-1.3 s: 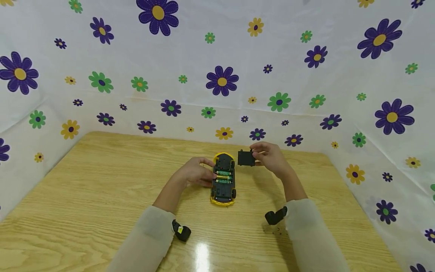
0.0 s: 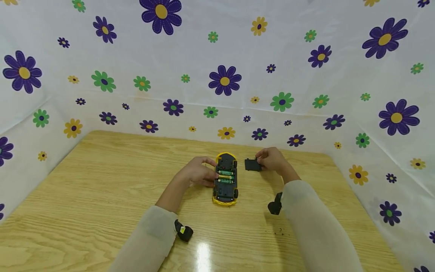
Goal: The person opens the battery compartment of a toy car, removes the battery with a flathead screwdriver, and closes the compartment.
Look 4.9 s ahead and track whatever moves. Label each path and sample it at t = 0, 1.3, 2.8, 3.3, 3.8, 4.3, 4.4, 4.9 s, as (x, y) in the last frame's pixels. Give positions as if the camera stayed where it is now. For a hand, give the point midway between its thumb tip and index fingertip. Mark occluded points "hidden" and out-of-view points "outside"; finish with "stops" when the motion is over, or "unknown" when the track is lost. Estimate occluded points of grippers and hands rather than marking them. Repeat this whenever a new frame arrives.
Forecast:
yellow-handled screwdriver: (288, 179) (288, 179) (288, 179) (288, 178) (284, 171) (281, 165) (279, 164) (269, 164)
right hand: (257, 158) (262, 154) (285, 174) (284, 175) (281, 170) (279, 164) (278, 163) (266, 164)

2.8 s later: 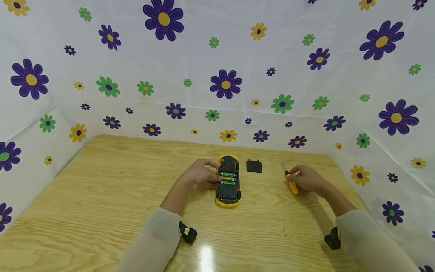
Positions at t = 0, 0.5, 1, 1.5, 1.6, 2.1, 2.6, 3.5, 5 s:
yellow-handled screwdriver: (290, 180) (290, 179) (286, 172) (283, 166) (281, 166) (271, 165) (261, 167) (251, 170) (243, 169)
right hand: (287, 175) (286, 176) (283, 172) (281, 165) (279, 165) (268, 166) (257, 167) (251, 169) (246, 166)

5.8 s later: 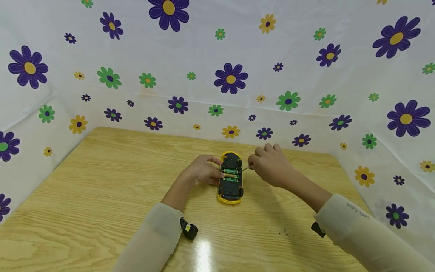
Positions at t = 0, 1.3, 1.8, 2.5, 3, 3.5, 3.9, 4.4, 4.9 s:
yellow-handled screwdriver: (250, 167) (256, 170) (256, 167) (248, 166) (248, 167) (246, 166) (250, 167) (259, 169) (260, 170)

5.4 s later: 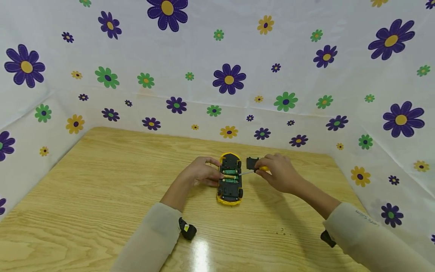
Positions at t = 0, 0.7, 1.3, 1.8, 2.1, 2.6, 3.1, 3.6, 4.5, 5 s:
yellow-handled screwdriver: (259, 170) (248, 170) (248, 170) (255, 170) (258, 172) (259, 174) (258, 173) (255, 174) (246, 176) (250, 175)
right hand: (256, 170) (249, 169) (248, 168) (252, 170) (253, 172) (254, 173) (254, 173) (252, 175) stops

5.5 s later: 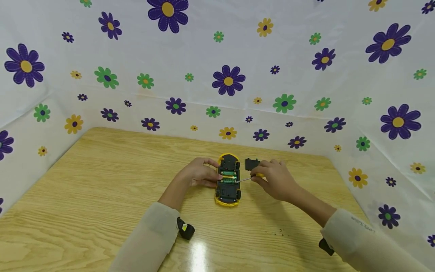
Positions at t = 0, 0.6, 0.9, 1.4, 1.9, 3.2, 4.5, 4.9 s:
yellow-handled screwdriver: (256, 177) (257, 176) (259, 178) (259, 180) (263, 178) (272, 174) (272, 177) (270, 178)
right hand: (251, 177) (252, 177) (254, 178) (256, 179) (258, 177) (268, 168) (267, 173) (267, 173)

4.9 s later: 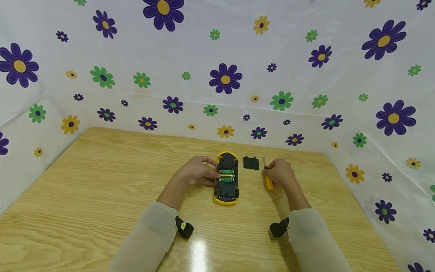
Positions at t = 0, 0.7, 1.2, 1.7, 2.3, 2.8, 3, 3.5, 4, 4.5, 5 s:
green AA battery: (226, 172) (226, 172) (226, 172) (226, 172) (227, 172) (226, 171) (226, 171) (226, 172) (225, 171) (228, 169) (236, 167)
right hand: (265, 171) (266, 164) (252, 162) (238, 166) (234, 169) (233, 168) (232, 168) (231, 169) (226, 172) (230, 168) (238, 168)

